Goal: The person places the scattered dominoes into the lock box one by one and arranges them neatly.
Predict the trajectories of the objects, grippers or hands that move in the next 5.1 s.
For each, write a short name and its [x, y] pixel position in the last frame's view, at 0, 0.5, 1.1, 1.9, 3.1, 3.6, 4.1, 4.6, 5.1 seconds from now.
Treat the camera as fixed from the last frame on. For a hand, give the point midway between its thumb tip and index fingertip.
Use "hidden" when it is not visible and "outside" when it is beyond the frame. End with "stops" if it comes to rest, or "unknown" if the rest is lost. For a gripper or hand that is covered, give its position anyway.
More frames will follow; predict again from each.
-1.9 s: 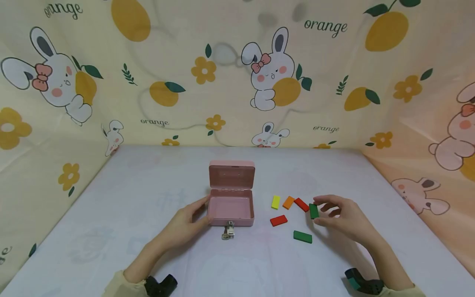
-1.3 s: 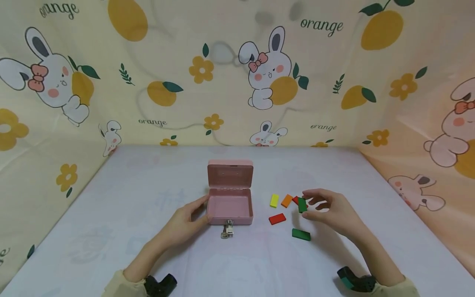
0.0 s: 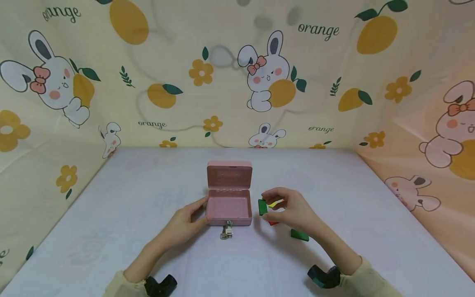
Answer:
green domino: [263, 207] [250, 206] [240, 207] [225, 204] [213, 206] stops
right hand: [266, 207] [254, 205] [244, 208] [229, 204] [218, 204] stops

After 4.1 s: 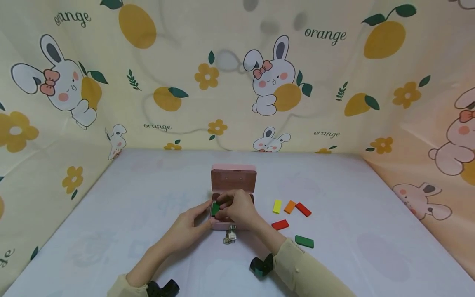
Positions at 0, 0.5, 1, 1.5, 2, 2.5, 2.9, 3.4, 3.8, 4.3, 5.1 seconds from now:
right hand: [221, 208] [222, 207] [222, 207] [223, 205] [266, 202] [307, 202] [308, 206] stops

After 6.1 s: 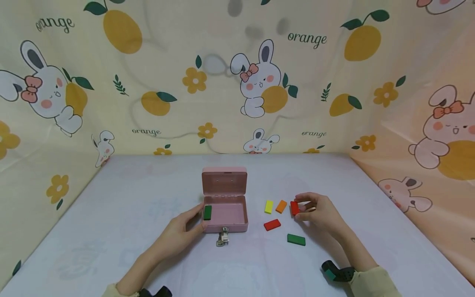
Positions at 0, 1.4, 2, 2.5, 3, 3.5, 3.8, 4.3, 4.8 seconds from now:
red domino: [295, 208] [285, 209] [279, 211] [274, 213] [260, 214] [244, 209] [238, 206] [223, 210] [216, 212]
right hand: [299, 206] [290, 206] [283, 210] [279, 212] [264, 213] [249, 209] [241, 207] [226, 211] [220, 212]

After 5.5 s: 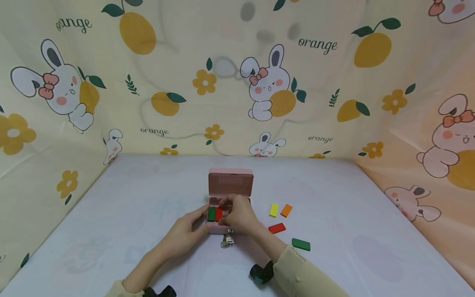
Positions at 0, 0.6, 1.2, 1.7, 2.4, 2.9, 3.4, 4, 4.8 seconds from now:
right hand: [224, 214] [223, 214] [224, 214] [227, 210] [257, 201] [280, 199] [305, 225] [305, 236] [305, 239]

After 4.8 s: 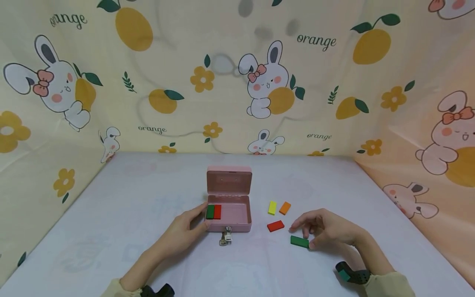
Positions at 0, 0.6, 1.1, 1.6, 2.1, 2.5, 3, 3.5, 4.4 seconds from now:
green domino: [300, 242] [299, 242] [299, 242] [299, 242] [298, 242] [297, 241] [297, 239] [295, 235] [291, 227]
right hand: [304, 236] [302, 239] [301, 239] [301, 239] [301, 239] [301, 237] [300, 236] [299, 233] [296, 225]

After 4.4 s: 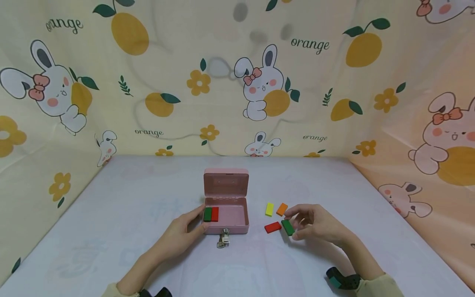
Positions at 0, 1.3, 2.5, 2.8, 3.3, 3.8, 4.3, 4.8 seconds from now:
green domino: [288, 228] [287, 213] [248, 210] [236, 210] [229, 211] [224, 212] stops
right hand: [292, 226] [290, 213] [252, 210] [239, 211] [233, 212] [229, 213] [227, 212] [226, 214]

